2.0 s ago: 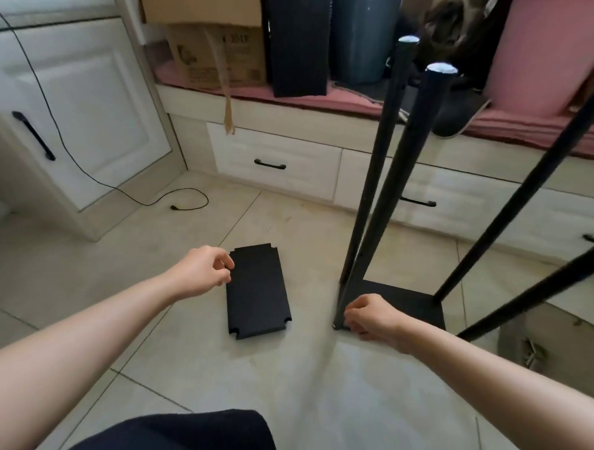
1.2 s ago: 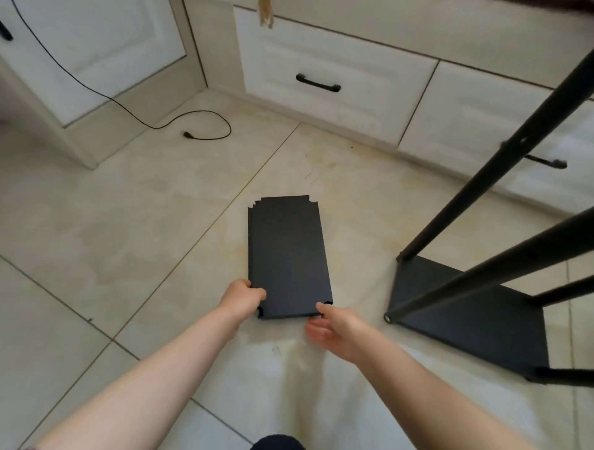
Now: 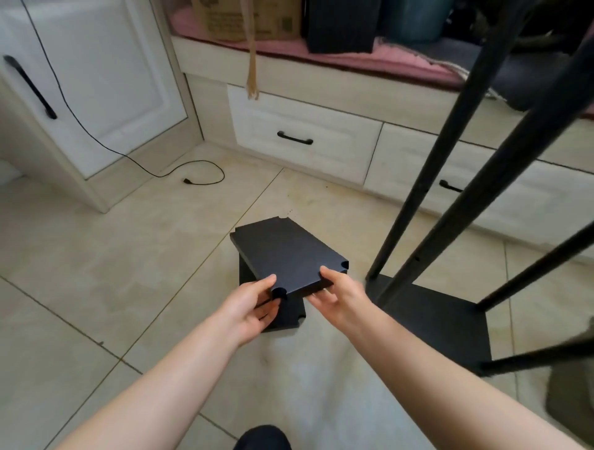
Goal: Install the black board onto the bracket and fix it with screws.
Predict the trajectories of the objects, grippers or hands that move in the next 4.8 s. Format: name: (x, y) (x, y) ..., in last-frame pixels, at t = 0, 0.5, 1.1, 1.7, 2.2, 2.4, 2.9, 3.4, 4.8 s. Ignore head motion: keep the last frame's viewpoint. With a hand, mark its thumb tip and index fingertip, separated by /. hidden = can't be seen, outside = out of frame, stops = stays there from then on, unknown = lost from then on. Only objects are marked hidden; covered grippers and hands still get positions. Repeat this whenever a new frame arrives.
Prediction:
black shelf board with notched corners: (289, 255) (307, 259) (471, 295) outside outside outside outside outside outside
left hand: (278, 279)/(275, 284) (176, 244)/(212, 261) (288, 245)/(286, 290) unknown
right hand: (315, 273)/(315, 271) (400, 277)/(390, 276) outside unknown

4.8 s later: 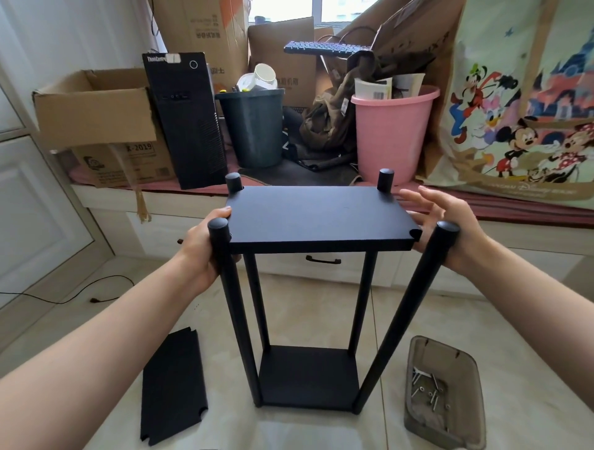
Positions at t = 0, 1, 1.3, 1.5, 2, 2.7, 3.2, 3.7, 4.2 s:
black shelf board with notched corners: (317, 217) (316, 232) (315, 247) (314, 261) (313, 280) (312, 303) (309, 306) (309, 299) (313, 304)
left hand: (230, 208)/(241, 215) (231, 217)/(243, 230) (236, 237)/(253, 249) (236, 255)/(251, 262) (240, 276)/(252, 282) (247, 298)/(253, 302) (247, 304)/(254, 309) (248, 314)/(257, 314) (254, 317)/(265, 318)
right hand: (417, 190)/(396, 197) (420, 213)/(385, 231) (410, 232)/(387, 247) (405, 243)/(383, 262) (400, 268)/(392, 265) (382, 300)/(373, 297) (383, 296)/(374, 295) (394, 297)/(381, 291) (336, 322)/(335, 318)

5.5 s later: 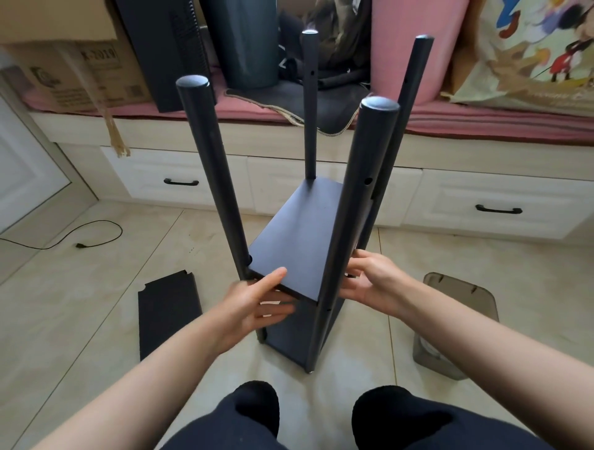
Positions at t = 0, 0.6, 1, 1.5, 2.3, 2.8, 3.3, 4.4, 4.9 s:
black shelf board with notched corners: (304, 237) (306, 235) (335, 233) (338, 233) (336, 233) (323, 223) (321, 224) (322, 228) (325, 228)
black four-legged rack frame: (306, 241) (306, 240) (334, 239) (336, 239) (336, 238) (323, 230) stops
left hand: (289, 272)/(287, 285) (272, 247)/(262, 221) (299, 299)/(308, 255) (292, 302)/(309, 259) (292, 297)/(306, 255) (323, 283)/(311, 302) (340, 264)/(342, 267) stops
right hand: (335, 266)/(330, 254) (332, 283)/(333, 248) (375, 256)/(364, 243) (376, 254)/(364, 238) (375, 257)/(364, 250) (351, 252)/(349, 255) (368, 248)/(359, 249) (385, 364)/(378, 329) (383, 349)/(377, 336)

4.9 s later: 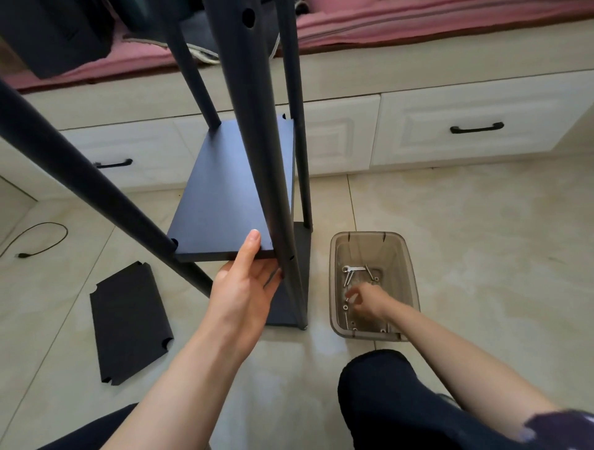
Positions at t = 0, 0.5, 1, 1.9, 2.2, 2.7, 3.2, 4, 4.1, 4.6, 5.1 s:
black shelf board with notched corners: (232, 188) (234, 189) (229, 186) (224, 188) (219, 190) stops
silver screw: hidden hidden (349, 270) (293, 267) (299, 268) (295, 266) stops
left hand: (257, 233)/(271, 232) (260, 237)/(272, 236) (268, 236)/(274, 233) (268, 238)/(281, 239) (264, 237)/(278, 236) (261, 237)/(276, 235) (261, 237)/(279, 236) (255, 234)/(271, 234) (254, 235)/(272, 234) (251, 237)/(276, 236) (257, 238)/(277, 240)
right hand: (355, 308)/(349, 295) (357, 301)/(350, 298) (352, 283)/(349, 271) (304, 273)/(300, 280) (310, 271)/(307, 276) (294, 277)/(299, 274) (291, 267)/(296, 266) (299, 265)/(297, 267) (297, 269)/(297, 268) (297, 272)/(299, 272) (290, 261)/(302, 286)

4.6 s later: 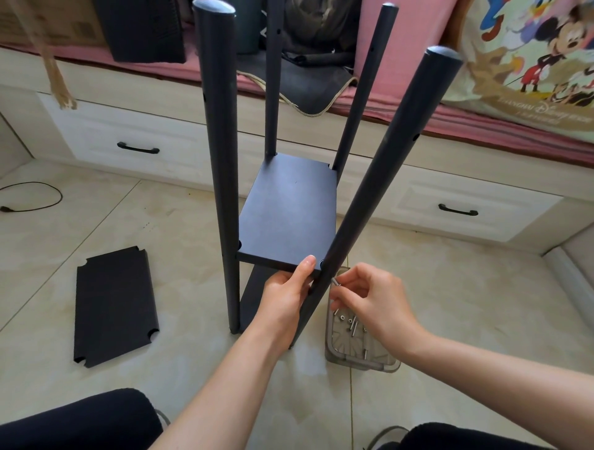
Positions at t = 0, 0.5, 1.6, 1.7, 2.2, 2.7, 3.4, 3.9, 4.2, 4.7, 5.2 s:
black shelf board with notched corners: (291, 211) (291, 212) (284, 215) (282, 217) (279, 221) (273, 215) (280, 212) (290, 215) (291, 217) (302, 217) (297, 218)
black four-legged rack frame: (291, 215) (291, 215) (291, 215) (282, 221) (278, 225) (271, 220) (276, 217) (282, 220) stops
left hand: (315, 253)/(326, 257) (315, 255)/(327, 260) (304, 261)/(317, 262) (310, 275)/(309, 267) (311, 296)/(296, 279) (306, 291)/(261, 276) (304, 283)/(296, 248) stops
right hand: (333, 290)/(337, 289) (329, 279)/(334, 302) (315, 290)/(324, 251) (312, 292)/(315, 262) (318, 265)/(314, 253) (297, 237)/(300, 231) (310, 225)/(299, 230) (361, 304)/(354, 308) (351, 329)/(346, 333) (334, 332)/(332, 325) (349, 317)/(345, 317)

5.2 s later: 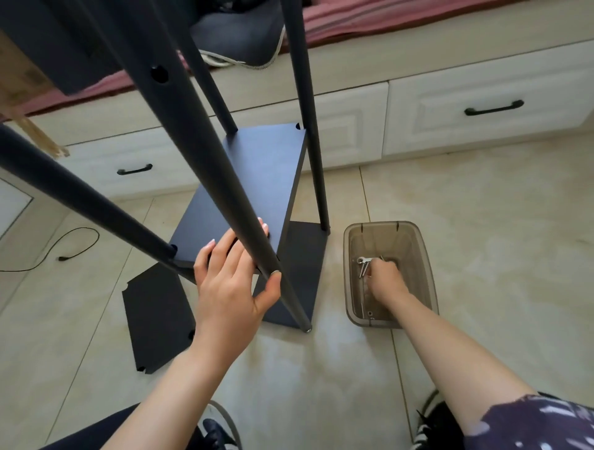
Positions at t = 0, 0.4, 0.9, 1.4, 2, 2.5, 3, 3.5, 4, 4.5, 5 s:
black shelf board with notched corners: (245, 196) (237, 197) (232, 195) (148, 191) (104, 259) (121, 289) (127, 296) (129, 296) (135, 293) (144, 288) (132, 294)
black four-legged rack frame: (248, 202) (241, 203) (239, 200) (163, 197) (115, 266) (126, 293) (132, 301) (133, 301) (140, 297) (157, 290) (148, 295)
left hand: (273, 266)/(261, 229) (276, 267)/(265, 236) (271, 264)/(260, 228) (177, 252)/(170, 223) (125, 304)/(116, 283) (128, 339)/(137, 319) (132, 353)/(140, 339) (137, 348)/(114, 394) (150, 351)/(134, 284) (150, 358)/(158, 305) (146, 358)/(144, 313)
right hand: (375, 275)/(372, 276) (302, 254)/(301, 261) (284, 257)/(277, 272) (223, 242)/(228, 249) (171, 269)/(183, 272) (175, 297)/(186, 298) (174, 311)/(185, 312) (172, 314)/(182, 315) (162, 235)/(153, 249) (147, 243)/(162, 229) (137, 249)/(162, 226)

